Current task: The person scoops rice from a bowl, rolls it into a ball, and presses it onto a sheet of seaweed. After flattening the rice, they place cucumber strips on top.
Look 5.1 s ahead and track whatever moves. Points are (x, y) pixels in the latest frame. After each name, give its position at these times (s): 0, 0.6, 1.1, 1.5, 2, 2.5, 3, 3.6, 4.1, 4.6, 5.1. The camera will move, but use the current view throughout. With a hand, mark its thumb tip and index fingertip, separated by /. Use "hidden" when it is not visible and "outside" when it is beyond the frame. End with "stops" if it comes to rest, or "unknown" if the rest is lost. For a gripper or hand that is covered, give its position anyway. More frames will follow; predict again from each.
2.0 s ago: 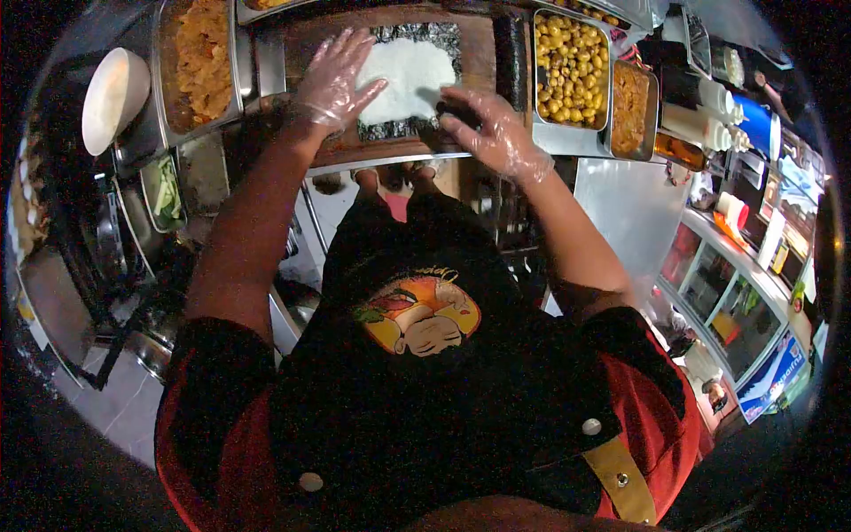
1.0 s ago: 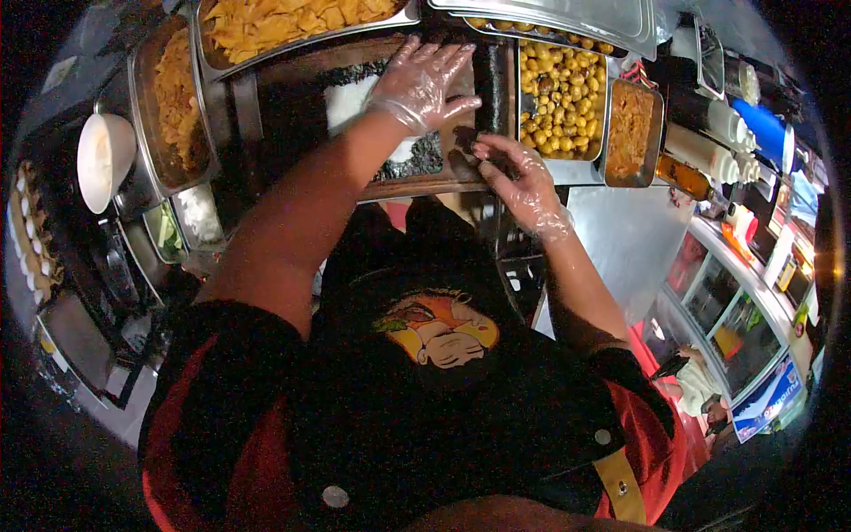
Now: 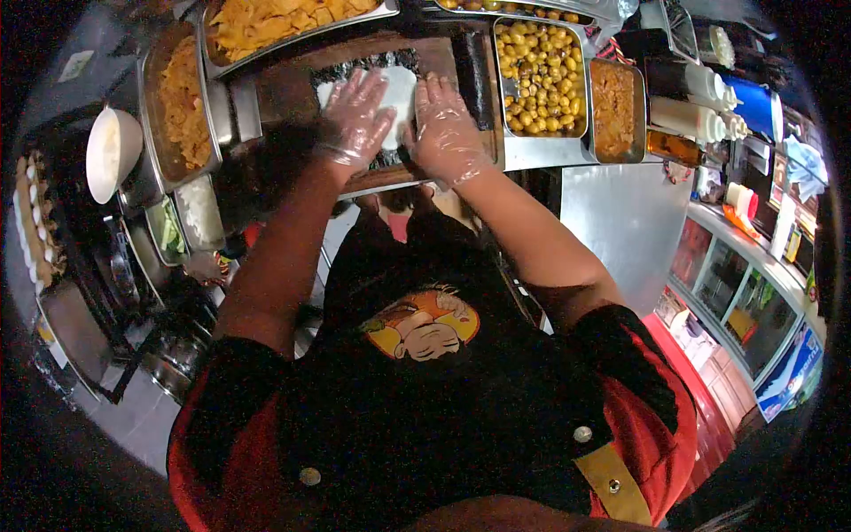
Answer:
left hand: (389, 106)/(382, 75) (405, 95)/(403, 63) (409, 94)/(408, 60) (409, 111)/(413, 72) (407, 135)/(410, 97) (461, 89)/(450, 47) (463, 77)/(453, 38) (384, 129)/(387, 93) (410, 141)/(421, 99) (411, 133)/(416, 93) (406, 106)/(411, 67)
right hand: (407, 118)/(423, 76) (400, 108)/(409, 67) (403, 101)/(421, 59) (405, 113)/(419, 69) (404, 135)/(426, 85) (400, 149)/(413, 96) (401, 146)/(417, 90) (390, 136)/(416, 85) (413, 171)/(432, 122) (410, 137)/(423, 97) (411, 106)/(420, 64)

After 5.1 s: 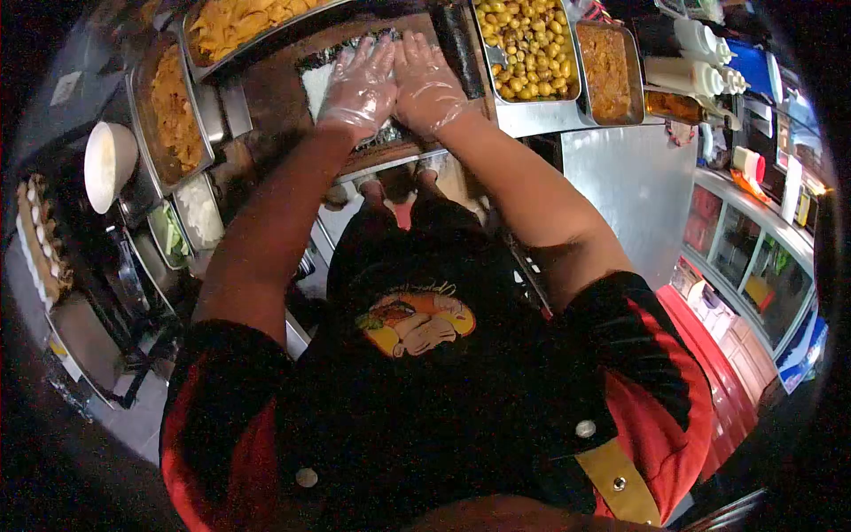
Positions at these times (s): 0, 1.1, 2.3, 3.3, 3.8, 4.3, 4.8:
left hand: (392, 84)/(393, 45) (382, 148)/(383, 108) (384, 121)/(402, 99) (380, 129)/(397, 104) (401, 118)/(409, 85) (453, 94)/(434, 44) (400, 70)/(374, 34)
right hand: (396, 83)/(401, 42) (387, 143)/(405, 91) (430, 141)/(430, 94) (417, 150)/(408, 107) (426, 147)/(424, 104) (464, 151)/(463, 116) (448, 146)/(439, 116)

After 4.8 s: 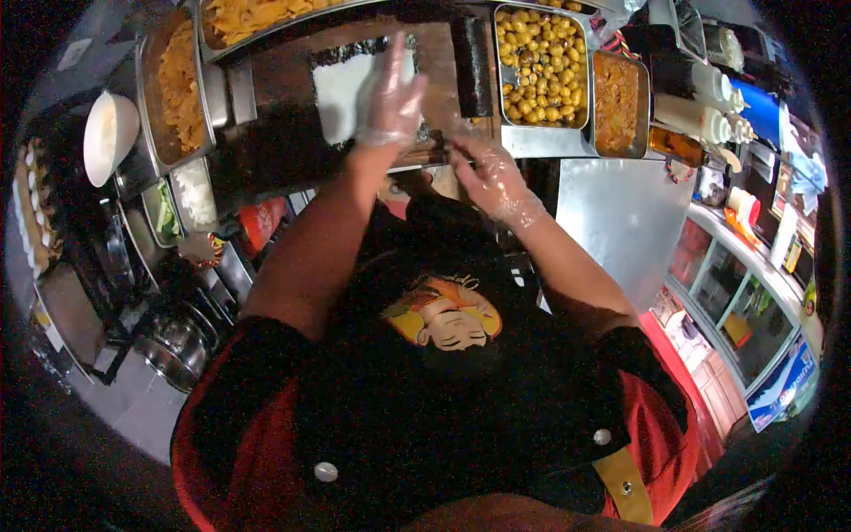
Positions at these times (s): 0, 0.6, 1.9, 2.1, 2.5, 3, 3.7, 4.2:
small clump of white rice: hidden hidden hidden hidden hidden (94, 139) (348, 126) (343, 135)
left hand: (421, 78)/(401, 38) (407, 156)/(411, 111) (93, 128)/(98, 115) (132, 91)/(131, 84) (111, 108)/(111, 104) (94, 126)/(96, 114) (347, 125)/(357, 113) (338, 134)/(338, 127)
right hand: (458, 160)/(453, 129) (405, 159)/(430, 109) (445, 179)/(452, 157) (442, 207)/(458, 186) (453, 213)/(470, 199) (454, 203)/(469, 187) (393, 163)/(402, 144) (351, 142)/(348, 132)

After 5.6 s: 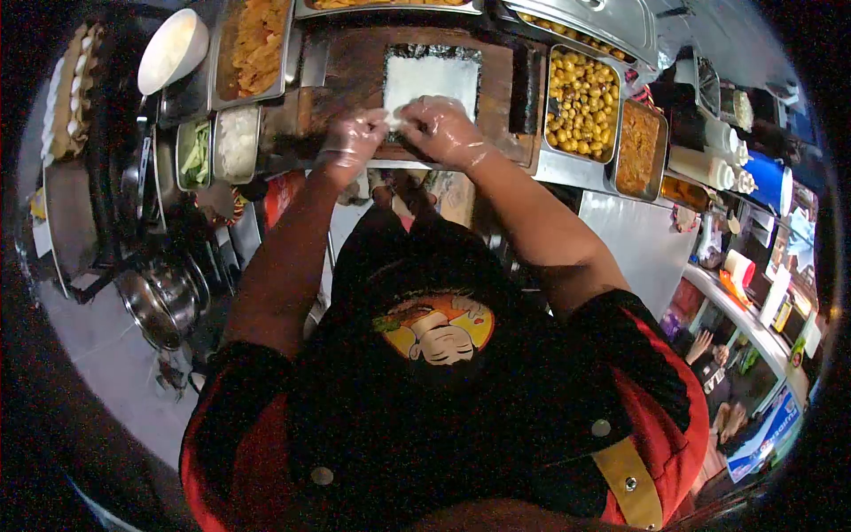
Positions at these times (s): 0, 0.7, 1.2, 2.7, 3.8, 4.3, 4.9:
left hand: (383, 119)/(385, 113) (395, 125)/(393, 119) (426, 138)/(444, 96) (522, 127)/(527, 77) (458, 149)/(468, 104) (452, 152)/(458, 111) (147, 32)/(148, 26)
right hand: (403, 125)/(402, 114) (413, 129)/(411, 118) (476, 139)/(484, 118) (536, 190)/(539, 179) (473, 141)/(487, 117) (465, 145)/(481, 114) (501, 202)/(508, 180)

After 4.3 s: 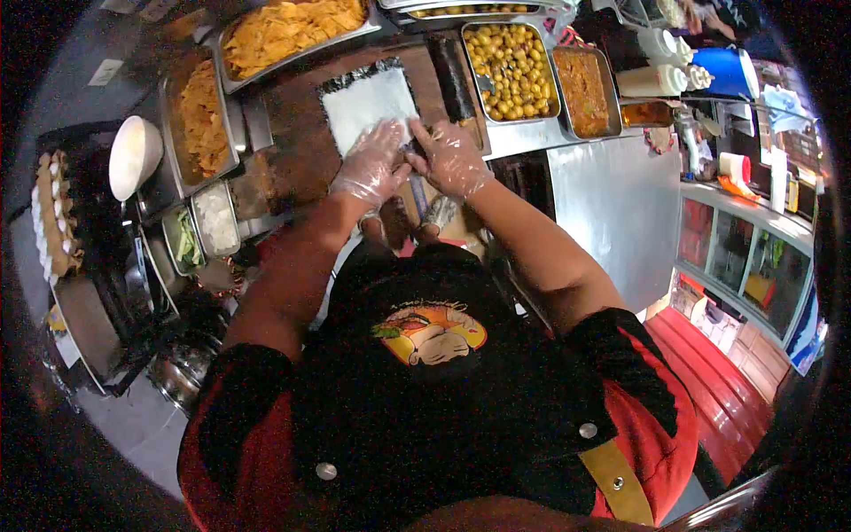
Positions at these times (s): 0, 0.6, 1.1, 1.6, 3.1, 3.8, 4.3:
left hand: (407, 161)/(399, 122) (105, 144)/(104, 139) (152, 130)/(145, 119) (125, 134)/(125, 136) (411, 134)/(410, 129) (127, 145)/(126, 145) (376, 147)/(371, 109)
right hand: (415, 150)/(419, 116) (465, 188)/(465, 166) (493, 218)/(501, 202) (488, 221)/(497, 210) (416, 140)/(415, 127) (415, 135)/(414, 126) (433, 148)/(425, 128)

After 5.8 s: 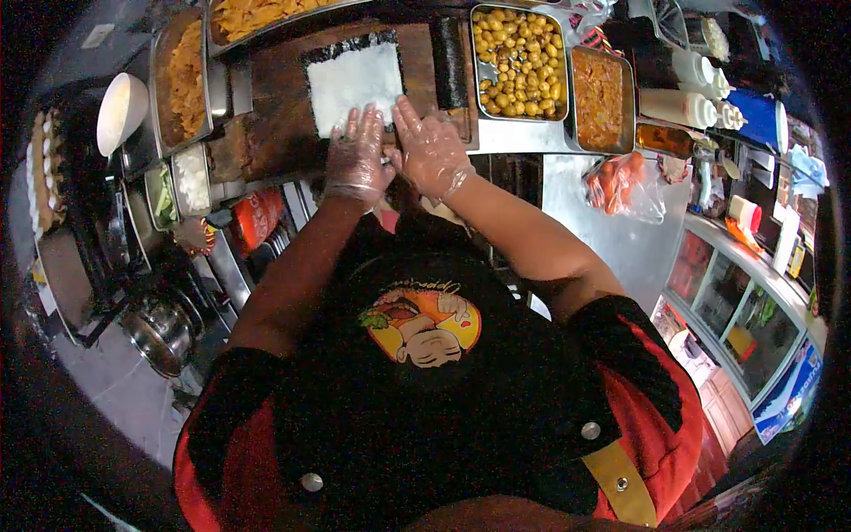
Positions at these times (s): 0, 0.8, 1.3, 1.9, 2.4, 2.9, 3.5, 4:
left hand: (389, 157)/(380, 110) (396, 141)/(395, 98) (386, 149)/(376, 101) (383, 158)/(374, 103) (374, 159)/(388, 106) (375, 154)/(389, 104) (388, 124)/(385, 96) (385, 123)/(390, 105)
right hand: (393, 149)/(402, 106) (401, 147)/(407, 106) (388, 137)/(399, 96) (387, 137)/(400, 90) (403, 148)/(408, 103) (403, 146)/(406, 105) (407, 124)/(405, 110) (403, 122)/(401, 115)

